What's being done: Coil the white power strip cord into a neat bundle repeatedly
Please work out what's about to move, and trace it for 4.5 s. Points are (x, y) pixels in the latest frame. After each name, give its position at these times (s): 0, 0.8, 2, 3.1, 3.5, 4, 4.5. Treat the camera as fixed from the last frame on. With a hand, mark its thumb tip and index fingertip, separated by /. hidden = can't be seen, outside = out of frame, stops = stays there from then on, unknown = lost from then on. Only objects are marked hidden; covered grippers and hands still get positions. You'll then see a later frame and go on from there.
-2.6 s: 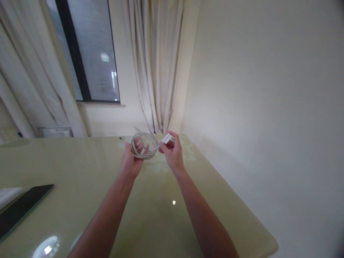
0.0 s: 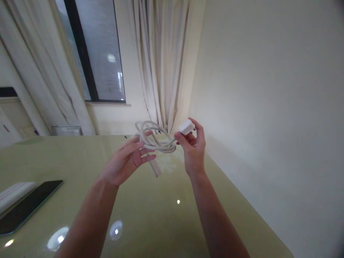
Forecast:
white power strip with cord: (159, 141) (160, 138) (158, 138) (159, 134) (159, 135) (158, 136) (155, 138)
left hand: (146, 142)/(152, 134) (155, 145)/(153, 131) (169, 157)/(166, 129) (159, 146)/(157, 138) (157, 146)/(156, 136) (160, 148)/(160, 137) (162, 151)/(160, 134)
right hand: (176, 133)/(188, 120) (178, 132)/(191, 121) (172, 138)/(181, 124) (179, 131)/(198, 120) (178, 131)/(193, 126) (178, 130)/(192, 131) (176, 131)/(183, 135)

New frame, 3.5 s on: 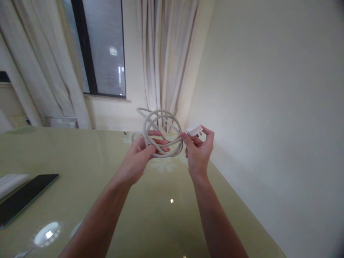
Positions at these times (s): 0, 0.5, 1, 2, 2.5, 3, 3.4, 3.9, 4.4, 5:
white power strip with cord: (163, 134) (162, 135) (159, 137) (159, 134) (151, 138) (151, 140) (147, 140) (148, 139) (149, 139) (157, 139)
left hand: (161, 145)/(160, 135) (165, 148)/(164, 136) (167, 150)/(165, 133) (170, 155)/(169, 136) (156, 145)/(159, 131) (159, 146)/(162, 132) (155, 140)/(159, 136) (164, 145)/(162, 143) (165, 146)/(162, 141) (166, 150)/(166, 145)
right hand: (182, 132)/(197, 127) (183, 131)/(196, 132) (181, 131)/(186, 135) (164, 139)/(170, 142) (165, 139)/(169, 143) (163, 139)/(165, 150) (159, 145)/(158, 144) (161, 150)/(161, 138) (162, 152)/(162, 138) (165, 155)/(160, 140)

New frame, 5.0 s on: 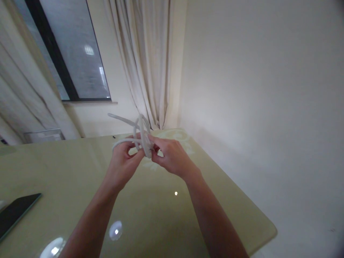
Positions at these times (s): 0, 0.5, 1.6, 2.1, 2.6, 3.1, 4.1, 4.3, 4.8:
white power strip with cord: (140, 139) (144, 143) (142, 138) (136, 138) (139, 150) (131, 148) (129, 154) (124, 155) (134, 160)
left hand: (151, 148)/(150, 143) (145, 150)/(145, 143) (139, 143)/(141, 140) (139, 141)/(136, 143) (123, 137)/(123, 144) (102, 142)/(103, 138) (98, 134)/(104, 131) (105, 137)/(102, 134) (133, 142)/(130, 140)
right hand: (151, 154)/(144, 139) (151, 155)/(146, 154) (153, 147)/(150, 140) (161, 130)/(156, 136) (187, 121)/(177, 121) (165, 136)/(160, 126) (155, 159)/(151, 155) (132, 164)/(124, 177) (154, 139)/(148, 145)

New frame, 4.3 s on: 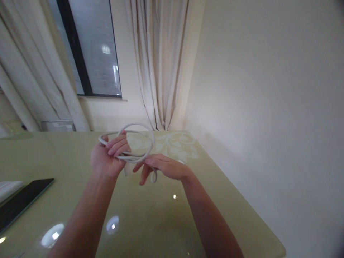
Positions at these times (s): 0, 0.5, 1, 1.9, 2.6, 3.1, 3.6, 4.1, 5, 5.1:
white power strip with cord: (134, 152) (144, 157) (141, 171) (140, 168) (146, 173) (149, 174) (156, 176) (160, 177) (132, 163) (133, 162)
left hand: (118, 133)/(117, 129) (145, 140)/(142, 138) (133, 134)/(133, 135) (126, 133)/(127, 140) (149, 138)/(150, 141) (156, 144)/(153, 148) (126, 148)/(120, 148) (164, 150)/(167, 153) (118, 131)/(120, 134) (119, 132)/(119, 133)
right hand: (143, 161)/(134, 173) (164, 140)/(158, 144) (164, 140)/(159, 139) (170, 144)/(166, 142) (147, 152)/(159, 148) (150, 149)/(157, 140) (183, 127)/(179, 126) (187, 126)/(176, 123) (144, 165)/(147, 166) (147, 157)/(150, 159)

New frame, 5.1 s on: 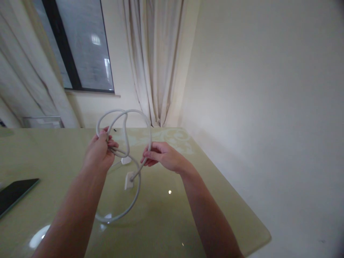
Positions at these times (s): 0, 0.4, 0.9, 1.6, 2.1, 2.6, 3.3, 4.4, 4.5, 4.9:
white power strip with cord: (126, 159) (145, 159) (136, 159) (135, 161) (128, 158) (145, 162) (151, 157) (144, 172) (138, 173) (124, 184)
left hand: (111, 128)/(111, 129) (122, 128)/(126, 126) (130, 129)/(134, 133) (111, 121)/(117, 134) (113, 124)/(118, 131) (153, 137)/(155, 147) (158, 144)/(159, 140) (116, 125)/(112, 121) (89, 118)/(91, 123) (35, 120)/(29, 156)
right hand: (141, 153)/(145, 155) (184, 122)/(179, 121) (178, 130)/(173, 134) (156, 147)/(152, 142) (157, 138)/(155, 137) (156, 134)/(161, 120) (172, 128)/(173, 122) (178, 124)/(181, 123) (176, 129)/(179, 132) (142, 172)/(142, 176)

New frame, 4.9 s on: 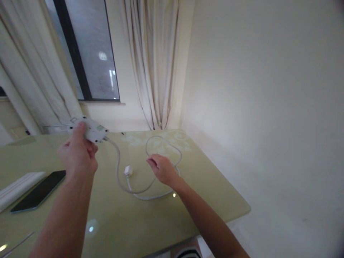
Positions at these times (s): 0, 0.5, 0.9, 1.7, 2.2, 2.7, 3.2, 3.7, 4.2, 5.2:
white power strip with cord: (135, 166) (142, 171) (149, 174) (145, 178) (133, 178) (129, 175) (124, 177) (141, 174) (142, 174) (125, 176)
left hand: (84, 122)/(81, 144) (114, 150)/(117, 150) (134, 163)/(138, 163) (134, 164)/(127, 166) (106, 165)/(98, 167) (100, 165)/(90, 171) (107, 163)/(97, 169) (131, 164)/(129, 164) (123, 163)/(124, 162) (97, 160)/(96, 167)
right hand: (147, 161)/(148, 165) (140, 177)/(141, 184) (143, 172)/(143, 177) (138, 192)/(137, 183) (186, 145)/(197, 137) (203, 151)/(200, 156) (121, 206)/(127, 178) (131, 184)/(139, 183) (142, 173)/(138, 184) (197, 142)/(189, 148)

